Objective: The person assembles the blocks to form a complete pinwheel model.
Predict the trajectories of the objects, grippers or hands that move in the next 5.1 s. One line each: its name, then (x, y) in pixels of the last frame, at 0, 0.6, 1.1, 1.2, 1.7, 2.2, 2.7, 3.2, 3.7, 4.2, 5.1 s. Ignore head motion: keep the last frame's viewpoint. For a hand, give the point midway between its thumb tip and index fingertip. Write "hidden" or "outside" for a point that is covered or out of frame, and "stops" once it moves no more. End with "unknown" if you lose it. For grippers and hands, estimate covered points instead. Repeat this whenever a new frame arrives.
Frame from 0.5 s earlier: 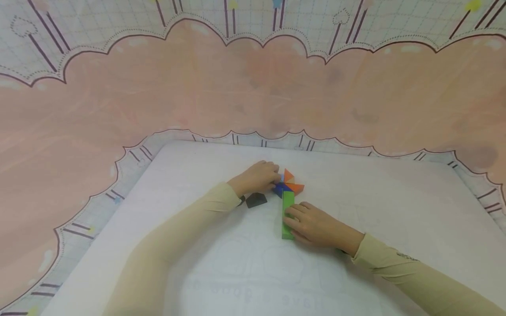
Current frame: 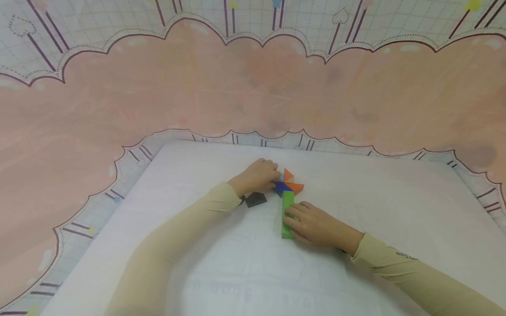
black triangular block: (256, 200) (258, 198) (259, 201) (259, 201) (268, 199) (265, 202) (253, 200) (263, 199) (273, 197) (271, 195) (272, 200)
left hand: (270, 184) (251, 198) (252, 197) (251, 198) (259, 197) (261, 198) (250, 199) (259, 196) (267, 197) (261, 195) (261, 205)

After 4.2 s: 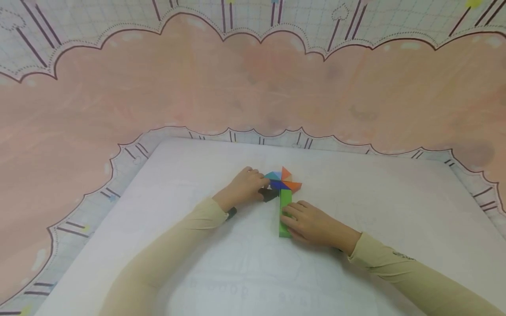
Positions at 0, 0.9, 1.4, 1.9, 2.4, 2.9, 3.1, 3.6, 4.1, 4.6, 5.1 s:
dark blue triangular block: (276, 185) (276, 185) (276, 185) (276, 185) (276, 185) (270, 184) (264, 186) (262, 187) (262, 187) (261, 186) (259, 194)
left hand: (259, 194) (258, 203) (262, 198) (264, 193) (266, 183) (259, 183) (253, 184) (251, 186) (255, 185) (254, 186) (251, 193)

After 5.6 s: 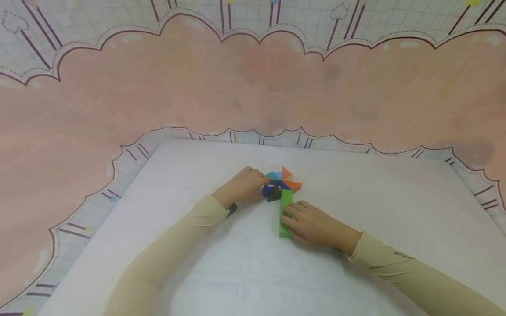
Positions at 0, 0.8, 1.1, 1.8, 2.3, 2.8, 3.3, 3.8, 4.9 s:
dark blue triangular block: (267, 190) (269, 187) (270, 187) (271, 185) (269, 187) (270, 185) (274, 185) stops
left hand: (259, 192) (263, 193) (263, 192) (267, 188) (265, 195) (262, 185) (267, 186) (271, 185) (265, 191)

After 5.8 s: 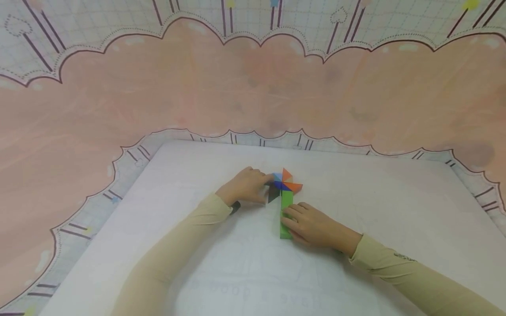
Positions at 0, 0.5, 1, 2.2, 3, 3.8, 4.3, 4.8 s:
left hand: (264, 192) (265, 190) (261, 191) (265, 189) (263, 198) (258, 204) (266, 202) (271, 188)

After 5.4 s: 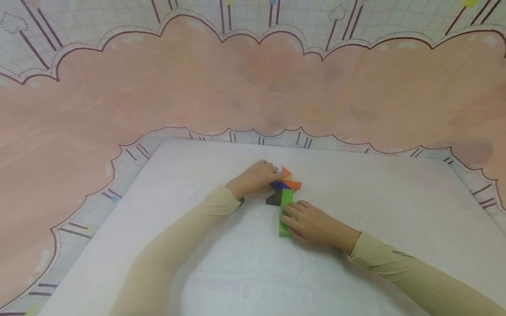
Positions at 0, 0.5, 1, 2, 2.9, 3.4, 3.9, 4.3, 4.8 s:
dark blue triangular block: (276, 185) (272, 185) hidden hidden (263, 184) (264, 187) (261, 186) (261, 186) (269, 187)
left hand: (272, 183) (267, 184) (262, 196) (262, 200) (255, 183) (263, 188) (258, 187) (257, 184) (264, 183)
right hand: (279, 224) (279, 223) (288, 213) (289, 206) (282, 218) stops

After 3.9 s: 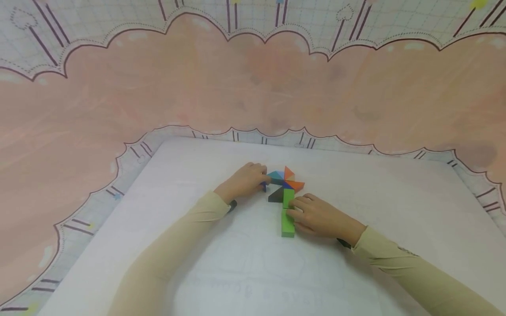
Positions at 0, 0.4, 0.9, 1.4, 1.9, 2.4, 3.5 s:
dark blue triangular block: (264, 186) (264, 185) (272, 187) (279, 185) (274, 184) (274, 184) (279, 182)
black triangular block: (277, 196) (277, 196) (277, 196) (276, 198) (269, 196) (268, 190) (275, 188)

